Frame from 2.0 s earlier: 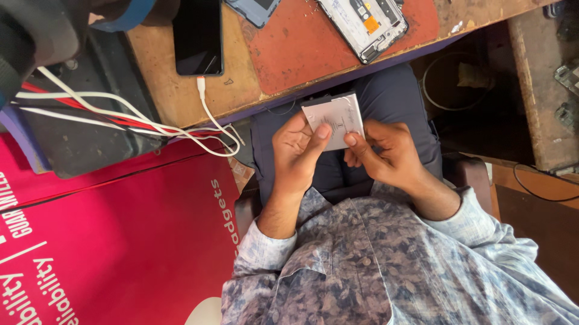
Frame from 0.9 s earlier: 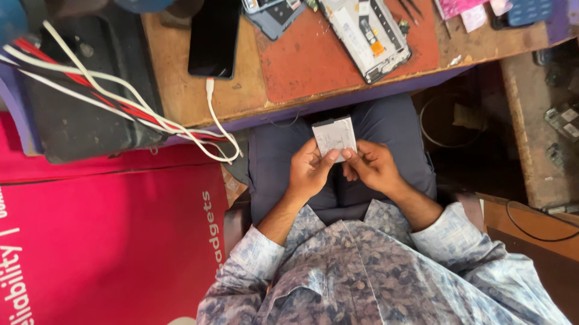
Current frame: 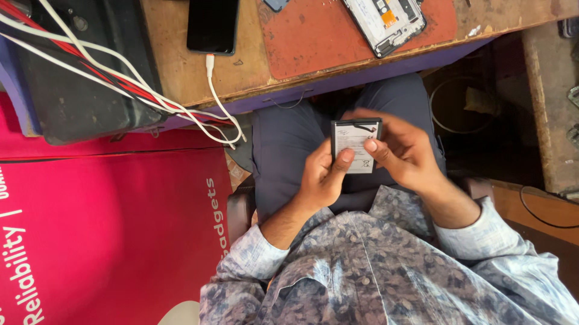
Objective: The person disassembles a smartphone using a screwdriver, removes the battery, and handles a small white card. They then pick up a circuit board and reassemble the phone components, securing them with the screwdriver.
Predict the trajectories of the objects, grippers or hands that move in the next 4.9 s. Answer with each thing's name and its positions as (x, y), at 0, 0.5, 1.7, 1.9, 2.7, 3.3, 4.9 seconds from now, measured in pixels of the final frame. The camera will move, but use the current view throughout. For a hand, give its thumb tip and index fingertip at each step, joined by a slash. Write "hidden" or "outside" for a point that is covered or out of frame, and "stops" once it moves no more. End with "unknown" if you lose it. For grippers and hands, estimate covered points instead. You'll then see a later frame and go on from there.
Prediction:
flat silver phone battery: (356, 145) (364, 159) (368, 167) (369, 170) (368, 155) (363, 166) (353, 140)
left hand: (347, 153)/(356, 139) (359, 167)/(370, 152) (370, 177)/(375, 164) (372, 177)/(375, 166) (354, 154)/(352, 140) (346, 153)/(347, 147) (350, 153)/(353, 146)
right hand: (370, 143)/(361, 129) (379, 151)/(370, 130) (381, 154)/(377, 149) (381, 159)/(379, 154) (382, 151)/(380, 148) (379, 163)/(373, 142) (373, 157)/(377, 151)

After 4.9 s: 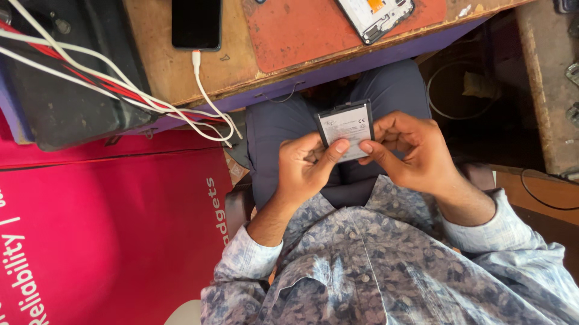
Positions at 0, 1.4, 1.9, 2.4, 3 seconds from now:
opened phone frame with white interior: (375, 14) (375, 14) hidden hidden (291, 6)
left hand: (343, 144)/(346, 137) (351, 134)/(350, 122) (350, 134)/(350, 123) (336, 136)/(341, 139) (355, 138)/(329, 142)

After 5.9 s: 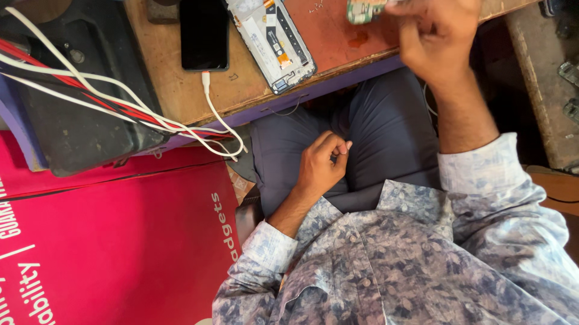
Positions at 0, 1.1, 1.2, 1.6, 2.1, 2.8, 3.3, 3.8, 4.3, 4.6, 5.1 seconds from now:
green circuit board with copper foil: (366, 10) (386, 31) (409, 5) (413, 9) (419, 16) (396, 108) (387, 125) (397, 147) (403, 148) (387, 145) (387, 120)
left hand: (351, 144)/(341, 150) (350, 144)/(342, 151) (350, 144)/(342, 150) (352, 145)/(343, 152) (351, 145)/(342, 151) (347, 141)/(342, 117) (356, 151)/(348, 116) (359, 172)/(347, 135) (361, 172)/(350, 139) (361, 158)/(351, 136) (360, 146)/(351, 128)
right hand: (402, 9)/(401, 11) (402, 26)/(416, 34) (414, 17)/(433, 17) outside (452, 14)/(451, 7) (428, 102)/(429, 81) (413, 124)/(417, 92) (415, 124)/(445, 146) (416, 128)/(444, 142) (409, 131)/(421, 120) (404, 115)/(420, 83)

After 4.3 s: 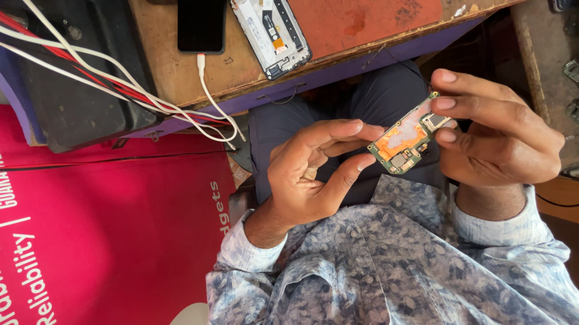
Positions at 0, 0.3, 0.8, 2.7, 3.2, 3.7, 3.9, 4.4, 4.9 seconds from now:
green circuit board with copper foil: (410, 134) (393, 131) (394, 106) hidden hidden hidden (502, 49) (488, 110) (432, 148)
phone frame with blue strip: hidden hidden hidden hidden hidden hidden (398, 119) (376, 166) (357, 144)
left hand: (365, 159)/(356, 122) (366, 144)/(356, 121) (364, 132)/(356, 113) (330, 104)/(322, 80) (332, 103)/(324, 82) (314, 95)/(353, 87) (312, 84)/(385, 110) (365, 168)/(394, 135) (362, 149)/(360, 118)
right hand: (424, 114)/(453, 130) (416, 117)/(430, 106) (412, 102)/(430, 69) unknown

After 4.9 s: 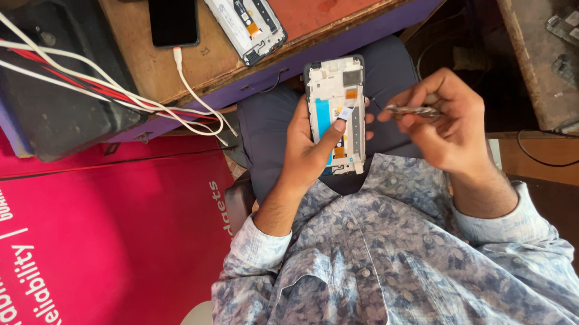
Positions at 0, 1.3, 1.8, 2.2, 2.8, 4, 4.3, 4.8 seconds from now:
green circuit board with copper foil: (413, 111) (381, 126) (376, 124) (376, 123) (369, 126) (371, 122) (367, 125) (383, 128)
phone frame with blue strip: (337, 116) (355, 126) (356, 124) (356, 129) (355, 128) (359, 124) stops
left hand: (342, 119)/(338, 89) (308, 115)/(346, 91) (308, 116)/(350, 93) (311, 125)/(354, 96) (310, 119)/(352, 97) (318, 125)/(357, 94) (315, 125)/(358, 91) (314, 122)/(352, 91)
right hand: (406, 113)/(412, 99) (355, 117)/(366, 105) (359, 118)/(366, 105) (371, 118)/(366, 107) (372, 126)/(359, 109) (370, 124)/(363, 106) (370, 129)/(364, 103) (368, 122)/(373, 108)

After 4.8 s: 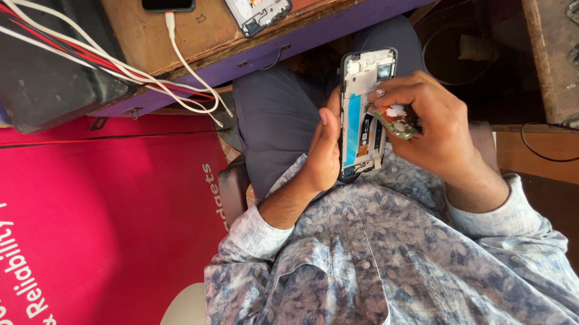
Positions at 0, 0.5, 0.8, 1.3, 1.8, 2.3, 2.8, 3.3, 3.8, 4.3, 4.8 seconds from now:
green circuit board with copper foil: (394, 120) (387, 124) (402, 120) (385, 132) (423, 139) (420, 141) (471, 117) (523, 49) (511, 59) (506, 75) (466, 78)
phone frame with blue strip: (366, 114) (368, 123) (367, 123) (371, 122) (366, 117) (363, 116) (347, 108) (320, 94) (326, 97) (333, 109) (351, 121)
small white tape piece: hidden hidden hidden hidden (403, 99) (388, 108) (415, 92) (466, 33) (455, 71) (429, 83) hidden
left hand: (322, 111)/(362, 79) (331, 118)/(368, 89) (322, 111)/(371, 91) (340, 117)/(371, 88) (375, 129)/(370, 83) (369, 118)/(364, 85) (354, 107)/(350, 73) (319, 93)/(318, 60) (325, 95)/(326, 63) (332, 92)/(338, 70) (364, 121)/(352, 76)
right hand: (378, 113)/(386, 99) (387, 128)/(374, 108) (391, 133)/(381, 107) (380, 125)/(377, 108) (384, 137)/(404, 112) (384, 133)/(404, 115) (431, 84)/(444, 88) (461, 41)/(488, 43) (463, 58)/(472, 61) (454, 67)/(452, 70) (437, 98)/(468, 68)

